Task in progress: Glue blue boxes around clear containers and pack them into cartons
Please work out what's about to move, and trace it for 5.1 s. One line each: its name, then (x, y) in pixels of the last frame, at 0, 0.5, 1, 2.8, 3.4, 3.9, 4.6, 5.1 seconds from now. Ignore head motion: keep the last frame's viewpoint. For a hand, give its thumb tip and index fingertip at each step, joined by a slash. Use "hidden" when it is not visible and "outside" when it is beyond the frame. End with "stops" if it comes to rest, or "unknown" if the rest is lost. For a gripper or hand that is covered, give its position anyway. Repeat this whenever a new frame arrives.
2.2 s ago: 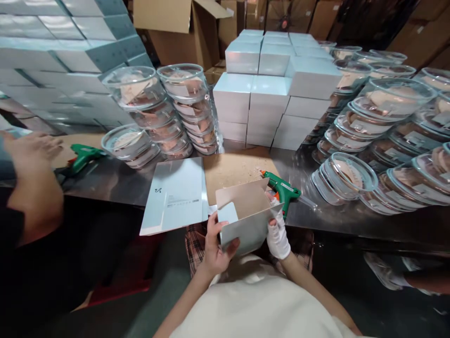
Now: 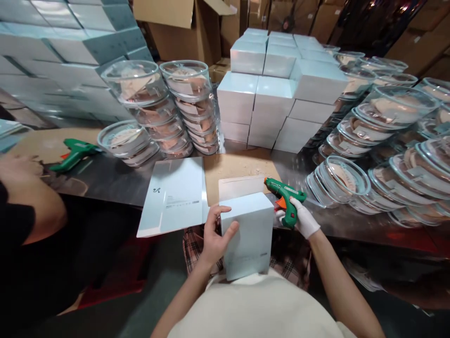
light blue product box: (247, 233) (251, 239) (228, 218) (254, 204) (253, 202) (250, 201) (250, 216) (254, 214)
green hot glue gun: (286, 197) (286, 196) (286, 196) (286, 196) (286, 196) (286, 196) (318, 185) (276, 220)
clear container with blue-rimmed lid: (342, 178) (342, 178) (342, 178) hidden (251, 204) hidden hidden hidden
left hand: (233, 220)/(228, 212) (234, 222)/(218, 206) (203, 211)/(192, 208) (265, 215)/(246, 185) (233, 231)/(225, 199) (233, 225)/(237, 207) (240, 212)/(235, 203) (251, 211)/(247, 203)
right hand: (291, 195)/(283, 207) (277, 211)/(259, 205) (275, 226)/(273, 208) unknown

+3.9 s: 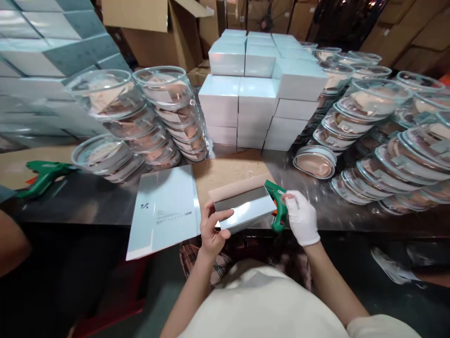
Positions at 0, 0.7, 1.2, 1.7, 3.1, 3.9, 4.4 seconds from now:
light blue product box: (243, 207) (244, 221) (247, 220) (242, 224) (237, 221) (236, 51) outside
green hot glue gun: (277, 202) (307, 184) (269, 224) (296, 191) (283, 195) stops
left hand: (226, 235)/(229, 214) (232, 220)/(227, 211) (244, 218)/(239, 210) (231, 218)/(227, 209) (205, 195)/(209, 196) (170, 209)/(157, 201) (289, 91)/(283, 56)
right hand: (280, 195)/(280, 198) (285, 205)/(287, 207) (259, 230)/(264, 233) (282, 198)/(280, 202) (258, 243)/(254, 239) (247, 81)/(253, 41) (397, 48)/outside

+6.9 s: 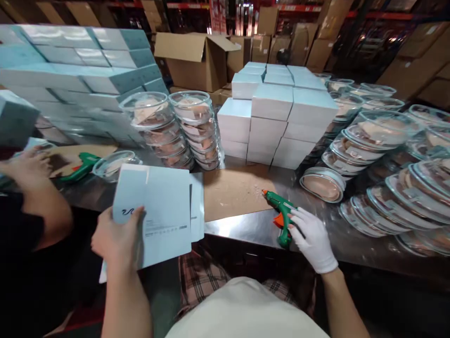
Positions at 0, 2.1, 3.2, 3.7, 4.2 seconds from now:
green hot glue gun: (283, 211) (283, 211) (288, 254) (284, 233) (281, 219)
light blue product box: (153, 216) (244, 247) (247, 249) (245, 248) (240, 251)
left hand: (145, 206)/(126, 205) (233, 272)/(222, 247) (246, 241)/(241, 231) (237, 243)/(231, 232) (224, 244)/(219, 231)
right hand: (290, 225)/(285, 217) (262, 239)/(265, 227) (271, 261)/(278, 263) unknown

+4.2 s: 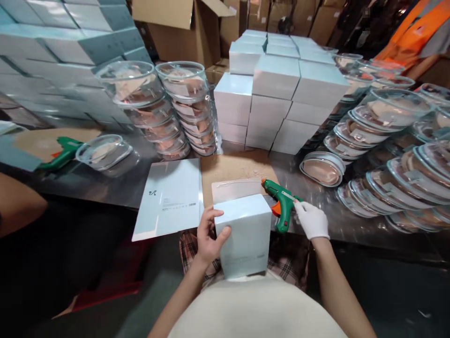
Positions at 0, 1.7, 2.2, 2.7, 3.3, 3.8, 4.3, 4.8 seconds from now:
green hot glue gun: (283, 201) (284, 199) (284, 199) (284, 199) (284, 199) (292, 197) (291, 233) (297, 208)
light blue product box: (243, 232) (246, 220) (253, 215) (249, 196) (246, 199) (238, 211) (250, 228) (246, 225)
clear container with blue-rimmed lid: (322, 169) (323, 170) (295, 181) (244, 200) hidden hidden hidden hidden
left hand: (227, 226)/(222, 214) (233, 234)/(213, 204) (239, 261)/(232, 190) (230, 223)/(205, 200) (234, 223)/(231, 208) (227, 212)/(223, 204) (248, 216)/(244, 209) (238, 218)/(234, 212)
right hand: (285, 196)/(286, 206) (310, 166)/(315, 149) unknown

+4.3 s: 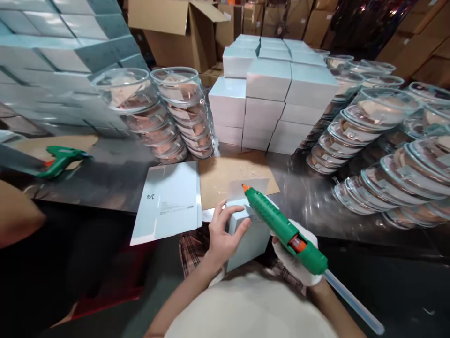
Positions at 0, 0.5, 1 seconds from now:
green hot glue gun: (287, 233) (294, 209) (277, 199)
left hand: (246, 218)/(242, 211) (235, 220)/(232, 215) (235, 229)/(232, 221)
right hand: (273, 238)/(277, 238) (283, 217)/(283, 220) (275, 196)/(275, 192)

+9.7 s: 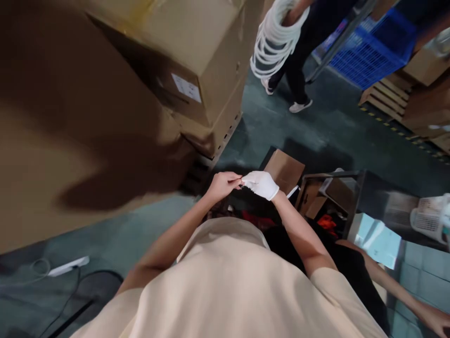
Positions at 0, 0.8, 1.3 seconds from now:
left hand: (242, 181)/(243, 178) (337, 86)/(321, 99) unknown
right hand: (240, 180)/(243, 184) (338, 107)/(343, 107) (374, 98)/(370, 100)

